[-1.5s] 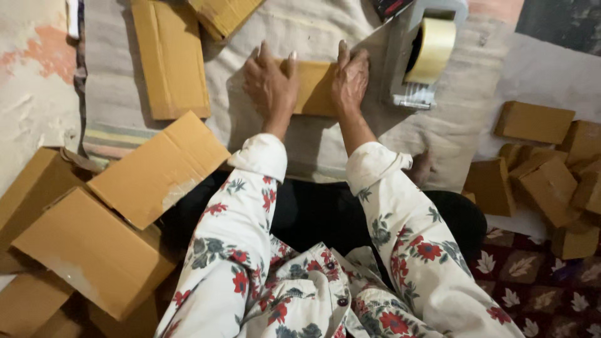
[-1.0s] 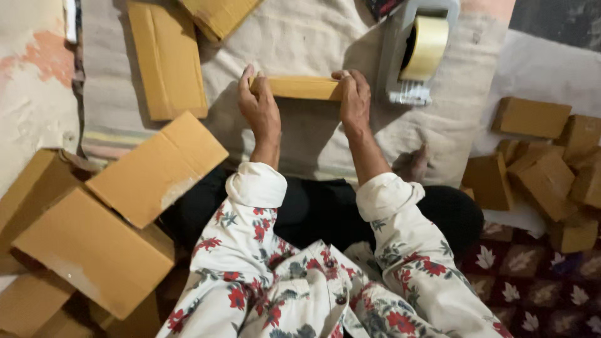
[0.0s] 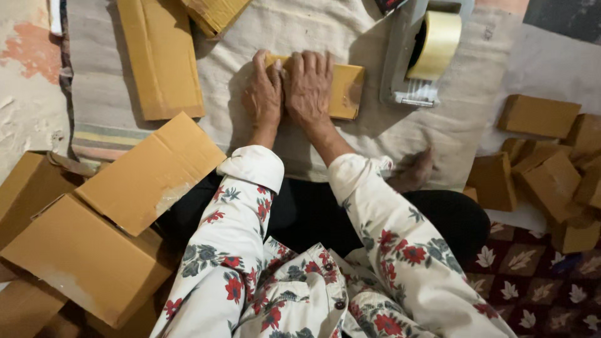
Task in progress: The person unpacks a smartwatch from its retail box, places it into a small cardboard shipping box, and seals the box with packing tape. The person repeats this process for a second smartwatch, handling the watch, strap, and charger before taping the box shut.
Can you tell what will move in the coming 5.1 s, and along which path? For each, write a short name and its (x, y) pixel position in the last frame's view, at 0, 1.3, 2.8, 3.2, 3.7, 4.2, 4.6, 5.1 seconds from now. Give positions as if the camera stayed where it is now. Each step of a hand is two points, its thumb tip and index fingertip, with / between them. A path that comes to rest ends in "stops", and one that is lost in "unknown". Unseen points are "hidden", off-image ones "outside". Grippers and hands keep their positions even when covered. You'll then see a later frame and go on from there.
small taped cardboard shipping box: (317, 87) (422, 113) (501, 137) stops
left hand: (280, 59)/(266, 45) (317, 207)/(292, 177) (330, 226)/(311, 222) (328, 222)/(309, 216) (321, 214)/(311, 207) (336, 221)/(329, 212) (354, 232)/(348, 219) (342, 219)/(332, 213)
right hand: (286, 69)/(298, 51) (493, 184)/(490, 167) (554, 225)/(556, 219) (411, 217)/(404, 208) (395, 208)/(386, 201) (376, 194)/(385, 188) (360, 213)/(370, 205) (370, 247)/(378, 234)

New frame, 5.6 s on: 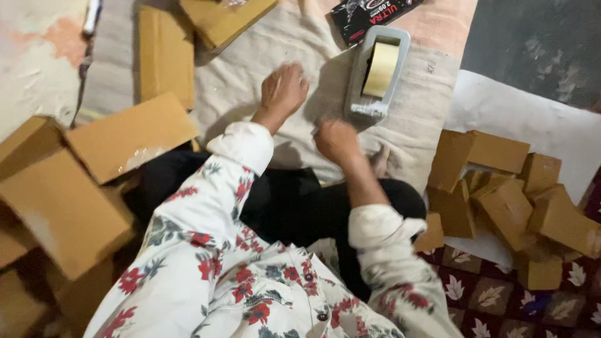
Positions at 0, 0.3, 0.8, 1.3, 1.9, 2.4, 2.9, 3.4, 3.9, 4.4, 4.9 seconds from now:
black smartwatch box lid: (372, 13) (363, 6) (333, 21) (314, 61) (318, 64) (313, 56) (285, 46) (270, 45) stops
white box tray with smartwatch, strap and charger: hidden hidden (340, 40) (336, 71) (330, 76) (342, 86) (355, 65) (348, 60) (351, 68) (337, 56) (307, 54)
left hand: (305, 82)/(300, 77) (340, 44)/outside (311, 59)/(326, 76) (322, 68)/(321, 75) (324, 74)/(319, 78) (315, 66)/(321, 53) (310, 61)/(287, 23) (318, 53)/(318, 67) (313, 57)/(308, 77) (322, 55)/outside (283, 48)/(296, 48)
right hand: (317, 132)/(323, 128) (297, 141)/(299, 135) (354, 69)/(356, 66) (352, 76)/(357, 59) (324, 85)/(345, 68) (356, 81)/(348, 78) (367, 71)/(362, 65) (356, 76)/(392, 63) (304, 101)/(327, 58) (388, 60)/(379, 83) (342, 76)/(339, 66)

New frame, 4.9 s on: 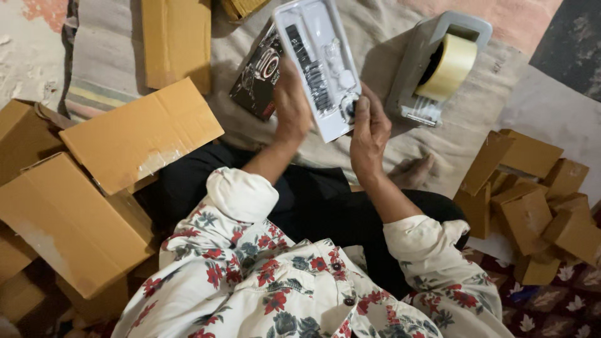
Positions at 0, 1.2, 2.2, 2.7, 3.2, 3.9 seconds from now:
black smartwatch box lid: (261, 71) (261, 71) (261, 71) (261, 71) (261, 71) (282, 55)
white box tray with smartwatch, strap and charger: (317, 68) (361, 84) (379, 52) (377, 53) (340, 114) (368, 53)
left hand: (286, 65)/(302, 55) (303, 45)/(309, 61) (311, 52)/(321, 55) (310, 52)/(323, 48) (324, 62)/(336, 59) (294, 40)/(303, 35)
right hand: (363, 98)/(357, 81) (428, 63)/(416, 68) (435, 63)/(422, 63) (436, 66)/(424, 67) (376, 96)/(371, 86) (387, 80)/(388, 76)

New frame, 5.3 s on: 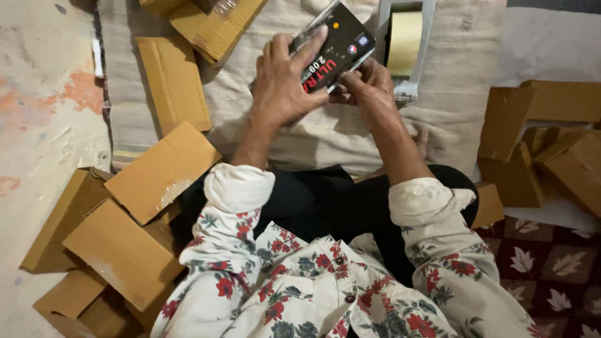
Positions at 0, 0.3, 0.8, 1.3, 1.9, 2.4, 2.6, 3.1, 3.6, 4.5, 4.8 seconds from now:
black smartwatch box lid: (317, 61) (316, 63) (310, 88) (311, 65) (331, 61) (328, 67) (326, 75) (318, 109) stops
small cardboard shipping box with end flap: (174, 84) (174, 84) (174, 84) (174, 84) (174, 84) (169, 69) (229, 72) (288, 86) (312, 82) (295, 66) (294, 68)
left hand: (324, 96)/(324, 31) (321, 109)/(309, 38) (292, 97)/(269, 65) (226, 79)/(222, 72) (223, 84)/(180, 62) (171, 58)/(129, 42) (262, 101)/(203, 70) (299, 109)/(250, 74) (273, 96)/(283, 83) (257, 87)/(265, 82) (256, 85)/(265, 84)
right hand: (340, 67)/(339, 62) (339, 77)/(325, 64) (320, 85)/(321, 77) (323, 73)/(324, 64) (340, 72)/(346, 63) (338, 80)/(341, 65) (322, 83)/(328, 60) (304, 99)/(306, 74) (339, 77)/(339, 80) (316, 80)/(334, 32) (315, 81)/(337, 46)

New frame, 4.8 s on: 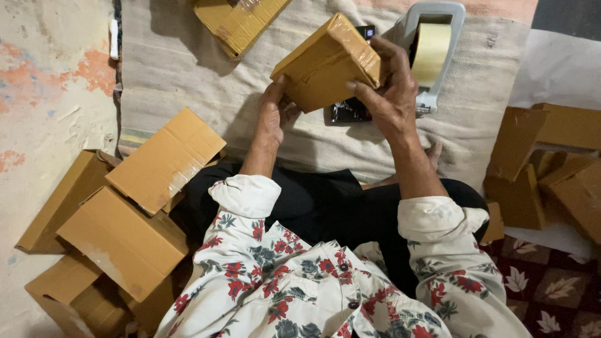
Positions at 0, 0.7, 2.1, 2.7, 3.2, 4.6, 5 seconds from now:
small cardboard shipping box with end flap: (326, 66) (332, 67) (325, 89) (317, 101) (314, 108) (322, 114) (320, 113)
left hand: (281, 80)/(289, 79) (294, 86)/(293, 77) (301, 85)/(307, 85) (303, 87)/(296, 66) (312, 105)/(297, 67) (353, 141)/(308, 77) (353, 139)/(315, 84)
right hand: (348, 81)/(374, 46) (365, 71)/(381, 43) (332, 110)/(341, 80) (336, 97)/(336, 91) (329, 107)/(342, 82) (327, 119)/(340, 78) (333, 101)/(339, 84)

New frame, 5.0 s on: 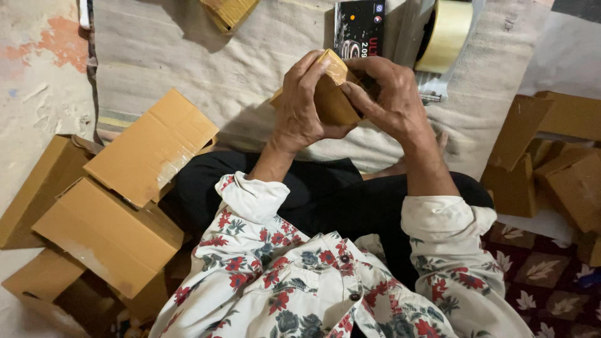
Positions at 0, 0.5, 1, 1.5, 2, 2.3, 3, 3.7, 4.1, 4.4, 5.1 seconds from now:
black smartwatch box lid: (360, 39) (360, 39) (360, 39) (360, 39) (360, 39) (360, 39) (360, 39) (360, 39) (363, 43) (374, 38) (358, 19)
small cardboard shipping box with end flap: (327, 96) (331, 94) (331, 93) (330, 92) (336, 86) (331, 92) (339, 98) (323, 95) (300, 85) (295, 86) (303, 105)
left hand: (362, 125)/(326, 62) (360, 125)/(327, 72) (359, 125)/(332, 60) (356, 119)/(319, 54) (362, 110)/(318, 53) (337, 86)/(310, 59) (323, 86)/(312, 58) (290, 62)/(308, 63) (256, 53)/(276, 49) (248, 52)/(270, 49) (273, 52)/(285, 52)
right hand: (343, 83)/(350, 62) (347, 96)/(351, 65) (345, 94)/(347, 65) (347, 88)/(349, 45) (340, 103)/(362, 55) (360, 67)/(365, 79) (364, 73)/(367, 88) (384, 50)/(360, 70) (346, 75)/(394, 15) (375, 21)/(394, 9) (345, 52)/outside

